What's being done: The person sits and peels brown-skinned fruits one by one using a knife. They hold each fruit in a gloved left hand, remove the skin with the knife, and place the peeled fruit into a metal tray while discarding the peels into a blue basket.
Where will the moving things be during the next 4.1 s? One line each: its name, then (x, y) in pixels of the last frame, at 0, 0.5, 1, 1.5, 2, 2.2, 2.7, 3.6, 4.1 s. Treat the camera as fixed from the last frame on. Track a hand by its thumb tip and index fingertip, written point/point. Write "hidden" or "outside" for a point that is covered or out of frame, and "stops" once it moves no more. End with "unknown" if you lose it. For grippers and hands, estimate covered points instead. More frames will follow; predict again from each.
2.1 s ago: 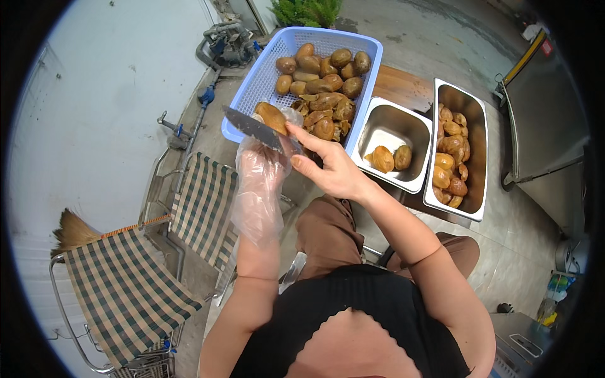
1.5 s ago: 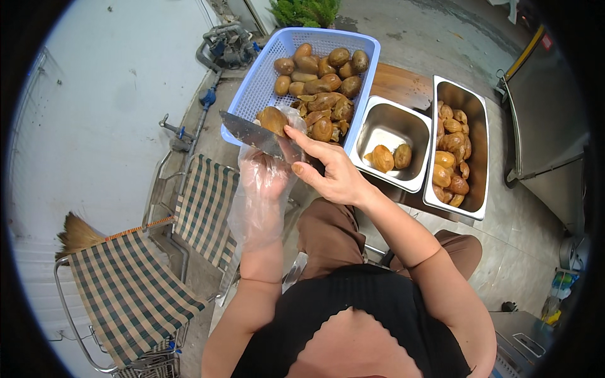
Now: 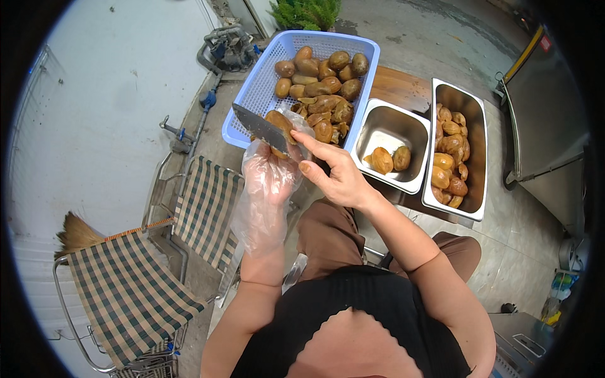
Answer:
kitchen knife with black handle: (274, 138) (315, 99) (276, 149) (283, 141) (305, 112) (303, 108) (305, 112) (269, 153) (276, 144)
oval brown fruit: (280, 129) (284, 147) (276, 142) (282, 145) (283, 147) (284, 148) (269, 146) (269, 132) (275, 136)
right hand: (303, 167)/(298, 132) (331, 130)/(328, 108) (300, 169)/(293, 137) (306, 162)/(297, 136) (321, 137)/(313, 119) (321, 134)/(314, 116) (319, 132)/(315, 118) (296, 175)/(288, 138) (304, 165)/(293, 137)

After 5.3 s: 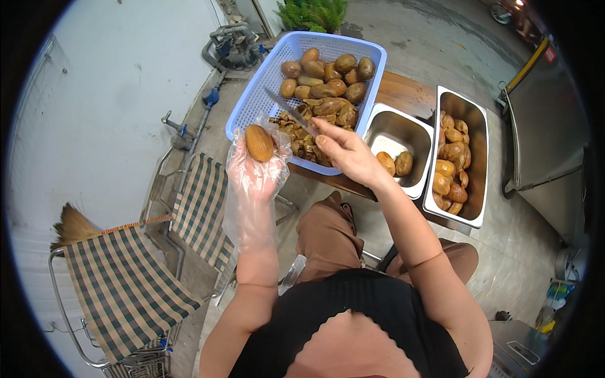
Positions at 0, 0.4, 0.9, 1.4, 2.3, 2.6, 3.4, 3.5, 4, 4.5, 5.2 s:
kitchen knife with black handle: (301, 120) (271, 159) (273, 153) (297, 112) (302, 116) (302, 129) (278, 146) (276, 144) (295, 124) (314, 99) (291, 120)
oval brown fruit: (259, 143) (269, 137) (273, 134) (283, 148) (285, 152) (271, 145) (282, 132) (279, 136) (287, 148) (283, 153) (278, 147)
left hand: (240, 139)/(254, 125) (249, 137)/(263, 125) (255, 138)/(270, 127) (263, 140)/(276, 123) (267, 142)/(282, 127) (251, 138)/(266, 126) (265, 142)/(274, 128) (263, 141)/(274, 127) (267, 140)/(281, 123) (263, 146)/(280, 126) (278, 152)/(280, 124)
right hand: (319, 138)/(316, 118) (297, 178)/(292, 135) (298, 175)/(291, 138) (321, 138)/(311, 115) (320, 138)/(310, 120) (318, 140)/(313, 115) (307, 170)/(297, 137) (307, 169)/(296, 138) (322, 149)/(308, 129) (334, 127)/(324, 107) (317, 145)/(310, 122)

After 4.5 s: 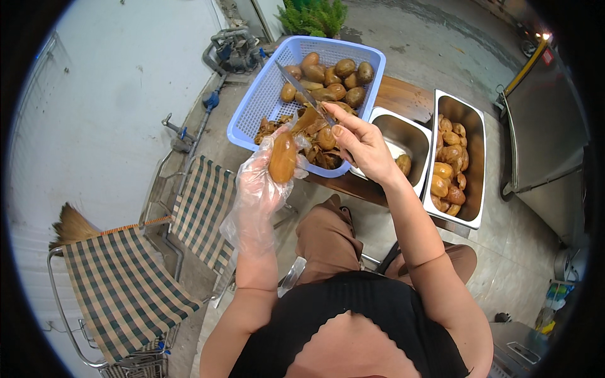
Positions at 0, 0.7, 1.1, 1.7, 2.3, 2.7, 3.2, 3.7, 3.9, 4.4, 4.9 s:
kitchen knife with black handle: (314, 103) (291, 124) (277, 149) (279, 148) (292, 129) (306, 122) (460, 154) (498, 223) (490, 220) (447, 198) (392, 174)
oval brown fruit: (283, 157) (280, 150) (280, 143) (282, 144) (284, 156) (273, 154) (296, 145) (342, 146) (358, 147) (391, 150) (391, 150)
oval brown fruit: (326, 139) (326, 139) (326, 139) (326, 139) (326, 139) (326, 139) (326, 139) (326, 139) (326, 139) (312, 131) (295, 122)
left hand: (263, 149)/(280, 130) (279, 155)/(281, 128) (286, 162)/(283, 130) (289, 161)/(287, 128) (293, 168)/(284, 134) (286, 162)/(266, 133) (287, 140)/(301, 123) (402, 150)/(393, 127) (407, 145)/(399, 125) (336, 136)/(321, 132) (280, 114)/(292, 103)
right hand: (333, 131)/(323, 111) (317, 149)/(309, 126) (308, 167)/(296, 136) (312, 167)/(297, 139) (318, 151)/(303, 131) (323, 136)/(311, 129) (474, 165)/(447, 138) (505, 231)/(490, 207) (496, 233)/(480, 209) (459, 216)/(431, 193) (406, 191)/(384, 170)

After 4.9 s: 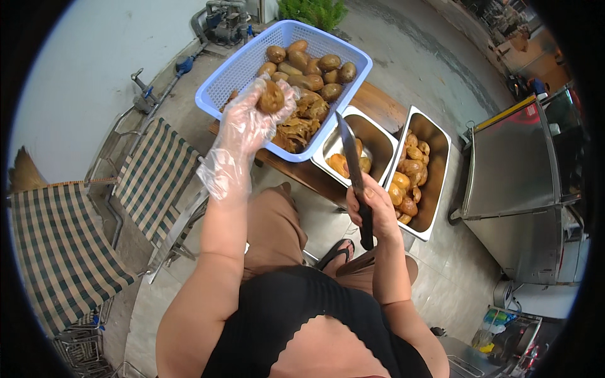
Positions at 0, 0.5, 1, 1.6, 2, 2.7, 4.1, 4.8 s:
kitchen knife with black handle: (354, 170) (298, 137) (273, 113) (272, 117) (273, 116) (268, 116) (263, 129) (294, 116)
oval brown fruit: (270, 97) (256, 103) (277, 105) (277, 107) (276, 107) (272, 106) (278, 115) (257, 117)
left hand: (256, 87)/(271, 80) (250, 98)/(251, 84) (264, 113)/(265, 97) (263, 112)/(269, 102) (268, 118)/(262, 97) (264, 112)/(260, 96) (260, 109)/(272, 102) (237, 103)/(256, 96)
right hand: (366, 189)/(347, 166) (307, 145)/(294, 134) (290, 146)/(297, 114) (288, 151)/(297, 116) (288, 152)/(295, 116) (280, 144)/(295, 107) (285, 158)/(284, 126) (304, 137)/(303, 122)

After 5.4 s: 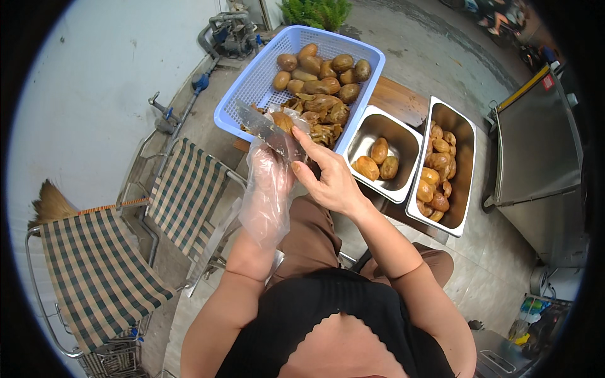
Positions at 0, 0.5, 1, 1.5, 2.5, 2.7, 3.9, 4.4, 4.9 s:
kitchen knife with black handle: (276, 138) (284, 135) (307, 138) (296, 148) (308, 124) (282, 151) (325, 114) (311, 129) (279, 147)
oval brown fruit: (281, 126) (287, 126) (296, 148) (295, 148) (283, 134) (285, 135) (291, 153) (275, 136) (285, 131)
left hand: (267, 129)/(280, 121) (272, 126)/(282, 114) (281, 131)/(297, 118) (280, 136)/(298, 123) (266, 125)/(278, 116) (267, 134)/(279, 128) (276, 141)/(295, 125) (256, 125)/(279, 117) (264, 130)/(283, 124)
right hand: (296, 167)/(298, 128) (305, 166)/(303, 135) (328, 163)/(316, 141) (320, 170)/(309, 142) (320, 150)/(313, 131) (307, 174)/(306, 134) (341, 144)/(330, 124) (325, 147)/(317, 131) (304, 176)/(301, 137)

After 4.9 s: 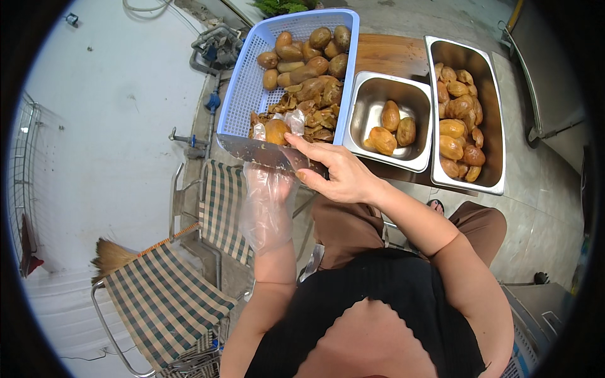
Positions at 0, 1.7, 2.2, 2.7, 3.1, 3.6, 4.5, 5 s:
kitchen knife with black handle: (271, 155) (282, 140) (287, 126) (288, 118) (300, 114) (276, 134) (276, 129) (296, 128)
oval brown fruit: (277, 134) (283, 144) (284, 146) (279, 150) (266, 139) (275, 134) (276, 139) (276, 140)
left hand: (257, 141)/(273, 129) (264, 141)/(269, 119) (268, 142)/(272, 118) (260, 144)/(277, 125) (245, 134)/(264, 120) (257, 134)/(265, 117) (258, 140)/(260, 119) (255, 142)/(266, 121)
right hand: (304, 175)/(290, 137) (306, 158)/(296, 130) (311, 144)/(297, 126) (313, 140)/(302, 121) (317, 134)/(310, 120) (300, 150)/(291, 122) (299, 146)/(284, 126) (310, 136)/(294, 122)

